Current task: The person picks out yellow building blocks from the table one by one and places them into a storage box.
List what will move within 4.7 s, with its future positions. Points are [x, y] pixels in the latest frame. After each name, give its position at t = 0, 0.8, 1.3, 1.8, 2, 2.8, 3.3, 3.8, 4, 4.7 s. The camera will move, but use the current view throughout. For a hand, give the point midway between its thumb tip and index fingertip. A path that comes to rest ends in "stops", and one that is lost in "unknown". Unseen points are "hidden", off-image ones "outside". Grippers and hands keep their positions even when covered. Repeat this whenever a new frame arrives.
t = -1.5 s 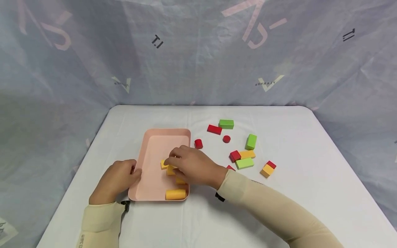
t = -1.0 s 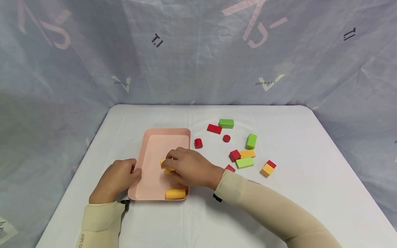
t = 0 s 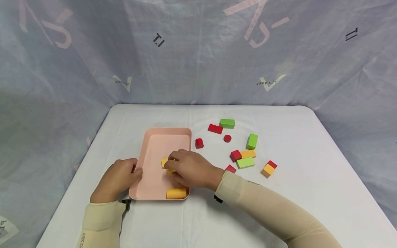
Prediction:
right hand: [169, 173] [172, 172] [178, 171] [184, 170] [186, 169] [195, 169] [204, 165] [213, 162] [216, 162] [228, 159]

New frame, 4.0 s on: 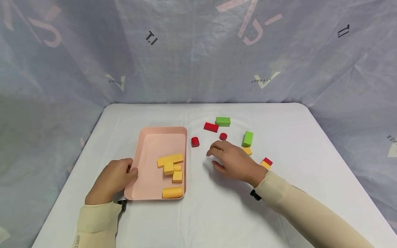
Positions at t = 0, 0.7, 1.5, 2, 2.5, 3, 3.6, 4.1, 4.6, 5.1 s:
right hand: [211, 160] [223, 157] [236, 152] [244, 152] [247, 155] stops

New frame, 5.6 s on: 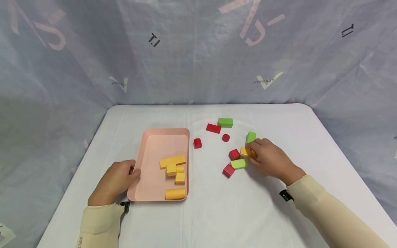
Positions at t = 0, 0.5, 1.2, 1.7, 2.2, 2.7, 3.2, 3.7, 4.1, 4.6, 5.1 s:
yellow rectangular block: [248, 152] [246, 154] [241, 153] [235, 154] [229, 155] [223, 157] [217, 159] [210, 162] [206, 165] [202, 165] [197, 167]
right hand: [248, 155] [246, 157] [242, 156] [235, 157] [230, 158] [224, 160] [218, 161] [211, 164] [206, 167] [202, 168] [196, 169]

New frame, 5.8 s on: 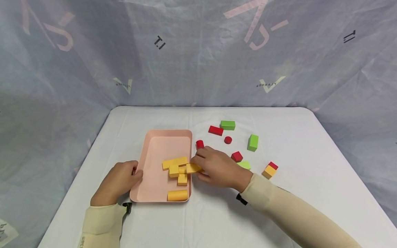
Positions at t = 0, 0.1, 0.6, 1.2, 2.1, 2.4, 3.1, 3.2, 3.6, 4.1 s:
yellow cube block: [174, 170] [174, 170] [174, 170] [170, 177] [164, 186] stops
yellow rectangular block: [194, 168] [193, 168] [190, 168] [183, 171] [178, 174] stops
right hand: [195, 170] [194, 170] [191, 170] [186, 171] [179, 178] [178, 178] [178, 178] [178, 177] [179, 177] [183, 174]

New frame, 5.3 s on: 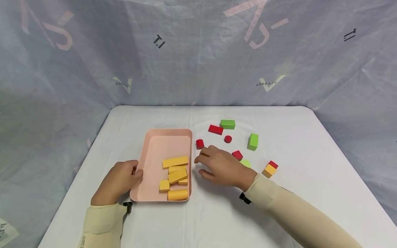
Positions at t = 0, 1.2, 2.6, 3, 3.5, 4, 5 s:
right hand: [198, 169] [212, 167] [224, 169] [227, 170] [235, 171] [241, 171] [253, 172]

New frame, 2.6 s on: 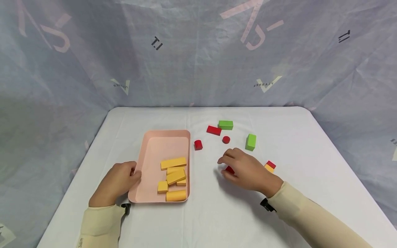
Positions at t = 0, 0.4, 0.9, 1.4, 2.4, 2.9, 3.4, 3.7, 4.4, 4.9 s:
right hand: [222, 169] [225, 170] [232, 171] [239, 171] [250, 172] [256, 173] [261, 172] [263, 173] [264, 173] [260, 170]

